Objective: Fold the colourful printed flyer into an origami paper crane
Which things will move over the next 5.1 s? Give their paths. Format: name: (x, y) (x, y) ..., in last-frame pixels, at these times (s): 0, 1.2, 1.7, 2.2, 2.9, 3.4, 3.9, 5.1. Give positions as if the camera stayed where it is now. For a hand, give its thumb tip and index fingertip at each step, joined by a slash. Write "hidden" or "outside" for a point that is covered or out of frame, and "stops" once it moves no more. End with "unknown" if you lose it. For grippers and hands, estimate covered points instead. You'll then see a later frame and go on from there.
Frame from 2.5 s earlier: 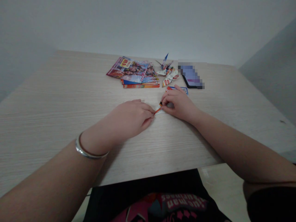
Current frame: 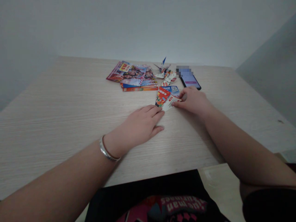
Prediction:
colourful printed flyer sheet: (166, 101) (165, 99) (165, 100) (171, 99) (170, 104) (168, 106) (168, 102) (168, 95)
left hand: (163, 128)/(164, 113) (157, 128)/(156, 120) (159, 119)/(160, 114) (161, 119)/(162, 119) (166, 106)/(164, 109) (161, 109)/(158, 111) (165, 105)/(161, 104) (150, 100)/(146, 106)
right hand: (171, 104)/(179, 99) (170, 108)/(168, 110) (169, 111)/(167, 109) (171, 115)/(169, 114) (169, 105)/(168, 106) (174, 106)/(172, 107) (174, 103)/(172, 103) (189, 95)/(186, 94)

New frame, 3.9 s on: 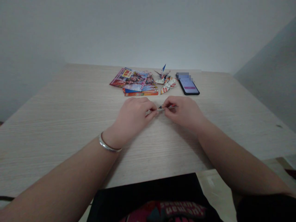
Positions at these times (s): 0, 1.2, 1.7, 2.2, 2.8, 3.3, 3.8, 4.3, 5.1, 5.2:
colourful printed flyer sheet: (160, 109) (161, 103) (158, 109) (157, 109) (156, 120) (155, 120) (156, 114) (156, 111) (154, 118) (153, 118)
left hand: (157, 112)/(154, 111) (143, 108)/(139, 113) (153, 121)/(158, 109) (150, 122)/(155, 118) (151, 123)/(153, 108) (145, 119)/(152, 97) (145, 115)/(143, 115) (158, 128)/(159, 131) (148, 136)/(152, 115) (145, 142)/(153, 115)
right hand: (166, 110)/(164, 110) (181, 102)/(178, 101) (167, 115)/(162, 105) (165, 112)/(161, 94) (166, 125)/(161, 111) (169, 120)/(159, 110) (166, 117)/(159, 111) (165, 124)/(163, 121) (165, 128)/(160, 114) (166, 129)/(160, 112)

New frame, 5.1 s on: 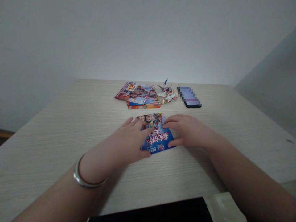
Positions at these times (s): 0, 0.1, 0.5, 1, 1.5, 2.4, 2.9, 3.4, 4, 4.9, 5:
colourful printed flyer sheet: (155, 133) (155, 132) (156, 130) (156, 125) (158, 123) (155, 126) (158, 120) (154, 122) (155, 119) (155, 123) (155, 124)
left hand: (149, 153)/(154, 129) (146, 160)/(155, 129) (151, 147)/(155, 133) (147, 138)/(153, 137) (149, 125)/(145, 120) (131, 131)/(137, 127) (146, 125)/(148, 124) (154, 138)/(149, 138) (154, 134)/(154, 137) (151, 135)/(147, 140) (150, 134)/(144, 142)
right hand: (167, 144)/(162, 128) (168, 145)/(162, 127) (170, 145)/(160, 130) (172, 137)/(165, 138) (168, 128)/(167, 124) (177, 133)/(173, 129) (174, 131)/(168, 132) (171, 133)/(170, 133) (166, 136)/(163, 134) (167, 135)/(166, 136) (168, 137)/(167, 137)

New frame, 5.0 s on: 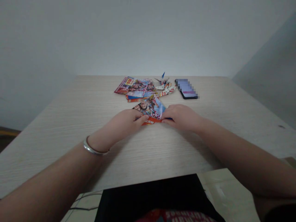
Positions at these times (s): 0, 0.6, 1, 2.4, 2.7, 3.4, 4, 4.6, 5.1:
colourful printed flyer sheet: (152, 110) (152, 110) (151, 110) (147, 111) (147, 111) (148, 110) stops
left hand: (148, 118)/(144, 126) (146, 118)/(146, 114) (144, 124)/(148, 121) (147, 129)/(151, 121) (148, 130)/(151, 121) (152, 131)/(152, 120) (154, 133)/(156, 121) (154, 133)/(155, 120) (155, 132)/(153, 117)
right hand: (163, 121)/(163, 122) (161, 119)/(159, 120) (161, 120)/(158, 119) (159, 119)/(156, 119) (159, 119)/(157, 119) (162, 112)/(160, 108) (162, 117)/(159, 119) (160, 115)/(155, 113) (163, 115)/(160, 107)

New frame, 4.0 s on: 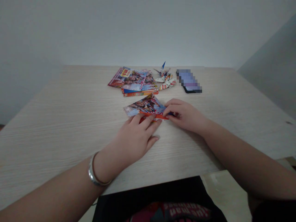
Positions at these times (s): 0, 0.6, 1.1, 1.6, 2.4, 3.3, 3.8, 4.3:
left hand: (158, 137)/(160, 121) (158, 137)/(159, 120) (159, 135)/(156, 116) (153, 130)/(154, 112) (147, 118)/(147, 113) (139, 111)/(137, 111) (143, 119)/(147, 115) (147, 124)/(149, 115)
right hand: (168, 116)/(164, 118) (164, 114)/(158, 111) (168, 113)/(164, 103) (169, 112)/(163, 109) (172, 115)/(167, 116) (164, 117)/(158, 115) stops

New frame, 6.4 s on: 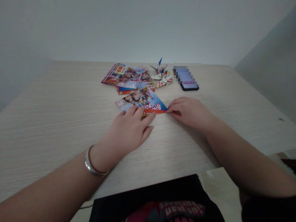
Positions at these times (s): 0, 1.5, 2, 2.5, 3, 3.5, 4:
colourful printed flyer sheet: (143, 101) (143, 104) (139, 101) (139, 105) (134, 106) (136, 107) (136, 110)
left hand: (151, 126)/(153, 115) (150, 126)/(155, 116) (150, 126)/(151, 113) (150, 127)/(152, 116) (152, 129)/(153, 114) (147, 123)/(149, 116) (149, 129)/(150, 129)
right hand: (171, 112)/(166, 114) (169, 115)/(162, 116) (166, 108)/(161, 108) (167, 115)/(162, 116) (162, 112)/(157, 112) (163, 114)/(158, 115) (160, 120)/(157, 122)

